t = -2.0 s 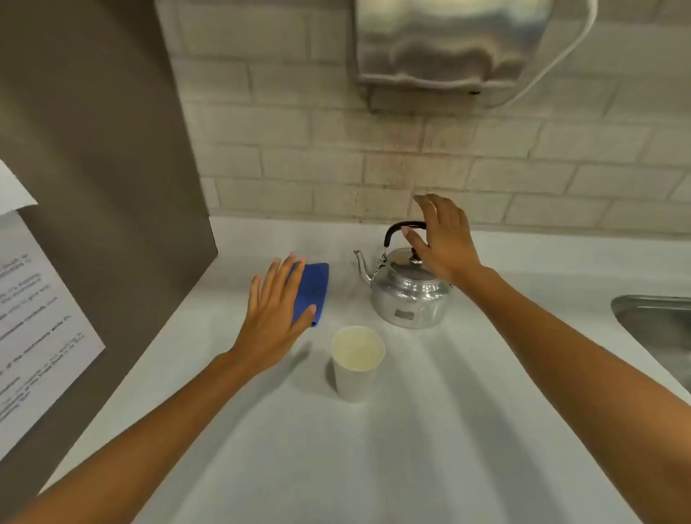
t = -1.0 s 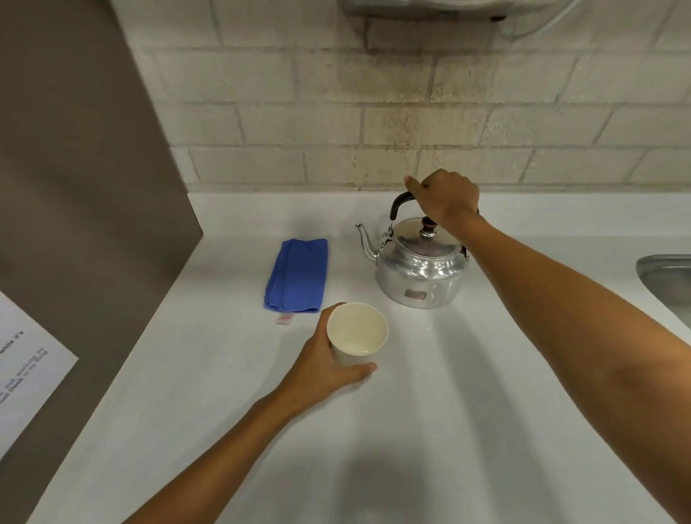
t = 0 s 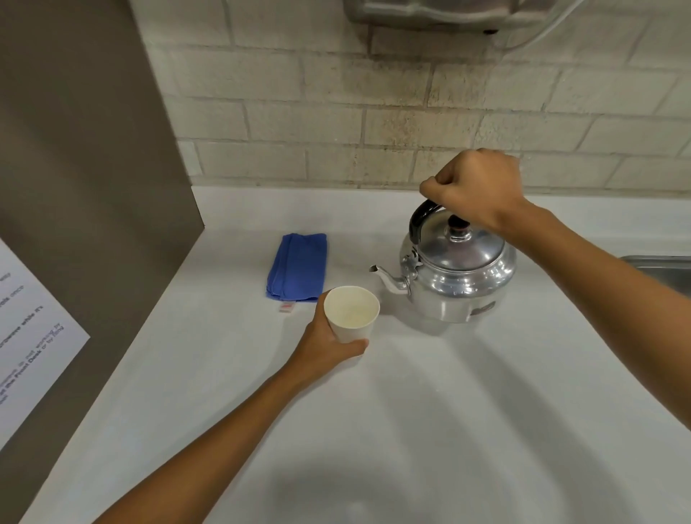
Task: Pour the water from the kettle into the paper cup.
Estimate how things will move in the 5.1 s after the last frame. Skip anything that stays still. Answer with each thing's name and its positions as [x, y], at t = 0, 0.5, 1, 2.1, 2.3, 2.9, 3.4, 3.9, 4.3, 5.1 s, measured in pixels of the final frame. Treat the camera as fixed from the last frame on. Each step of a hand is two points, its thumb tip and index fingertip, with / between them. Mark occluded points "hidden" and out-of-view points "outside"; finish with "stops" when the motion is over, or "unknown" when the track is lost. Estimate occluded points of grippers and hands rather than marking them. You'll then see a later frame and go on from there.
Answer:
silver metal kettle: [458, 267] [454, 263] [450, 264] [449, 258] [451, 255] [456, 253] [461, 250] [463, 249] [460, 261] [441, 253]
right hand: [434, 181]/[464, 201] [416, 189]/[446, 194] [403, 190]/[433, 198] [391, 184]/[417, 193] [393, 183]/[418, 188] [396, 182]/[422, 188] [398, 177]/[425, 181] [398, 177]/[427, 180] [405, 181]/[437, 191] [417, 157]/[433, 182]

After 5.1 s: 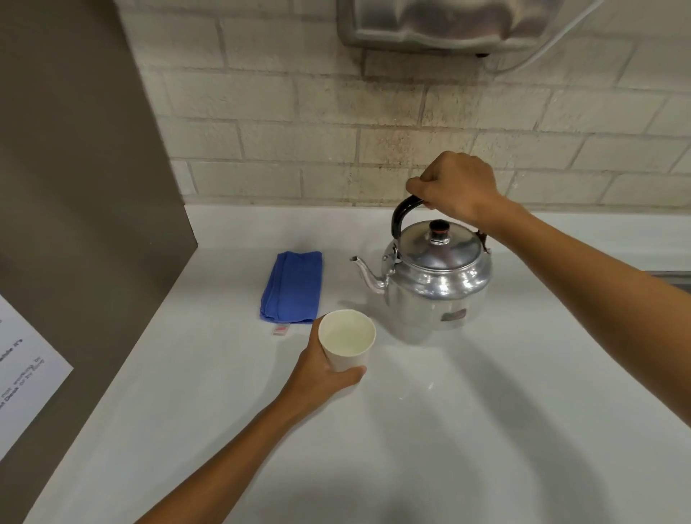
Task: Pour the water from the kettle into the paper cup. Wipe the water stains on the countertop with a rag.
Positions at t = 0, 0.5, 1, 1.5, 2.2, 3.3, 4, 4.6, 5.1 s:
silver metal kettle: [437, 277] [403, 270] stops
blue folded rag: [293, 287] [293, 287] [293, 287] [293, 287] [295, 288] [302, 345] [246, 364] [273, 423] [270, 449]
left hand: [364, 370]/[341, 320] [366, 372]/[342, 321] [367, 373]/[342, 324] [360, 382]/[339, 321] [313, 280]/[299, 254] [318, 349]/[335, 325] [268, 357]/[266, 325] [306, 415]/[293, 375] [306, 439]/[286, 396]
right hand: [412, 180]/[428, 204] [403, 190]/[410, 210] [405, 196]/[409, 213] [399, 194]/[407, 186] [388, 336]/[405, 312] [389, 338]/[406, 319] stops

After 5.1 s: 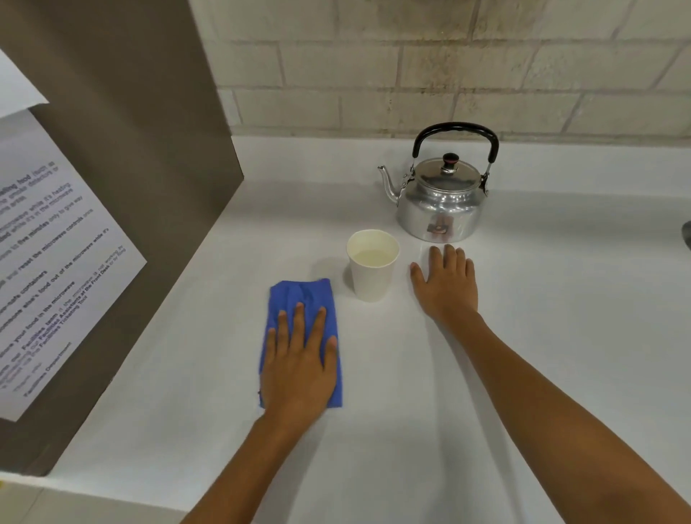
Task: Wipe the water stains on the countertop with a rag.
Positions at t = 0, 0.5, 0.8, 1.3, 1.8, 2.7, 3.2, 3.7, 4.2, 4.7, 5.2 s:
blue folded rag: [301, 342] [344, 374] [363, 382] [356, 381] [459, 352] [461, 303] [436, 284] [471, 311] [455, 375] [357, 397] [361, 393]
left hand: [332, 335]/[316, 300] [372, 375]/[360, 349] [394, 376]/[387, 362] [316, 305]/[308, 275] [315, 307]/[307, 274] [316, 307]/[307, 273] [317, 306]/[307, 273] [317, 308]/[307, 273] [316, 307]/[307, 273] [315, 306]/[307, 275] [404, 387]/[380, 338]
right hand: [416, 267]/[437, 251] [416, 267]/[437, 251] [421, 265]/[439, 247] [339, 352]/[370, 312] [437, 330]/[459, 296] [448, 291]/[445, 261] [417, 275]/[410, 250] [449, 298]/[457, 267] [429, 356]/[444, 327] [368, 339]/[379, 301] [429, 306]/[443, 279]

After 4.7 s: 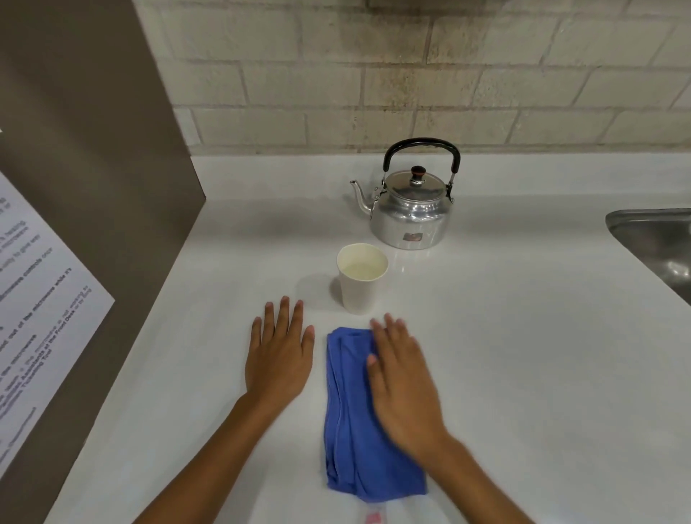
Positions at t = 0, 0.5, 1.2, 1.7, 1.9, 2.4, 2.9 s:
blue folded rag: [367, 412] [371, 407] [302, 286] [294, 252] [300, 239] [305, 233] [305, 233]
left hand: [307, 326]/[293, 294] [410, 394]/[378, 349] [321, 273]/[305, 248] [309, 244]/[303, 224] [317, 231]/[311, 214] [323, 228]/[319, 209] [322, 226]/[312, 204]
right hand: [371, 352]/[375, 312] [417, 311]/[425, 284] [410, 289]/[412, 262] stops

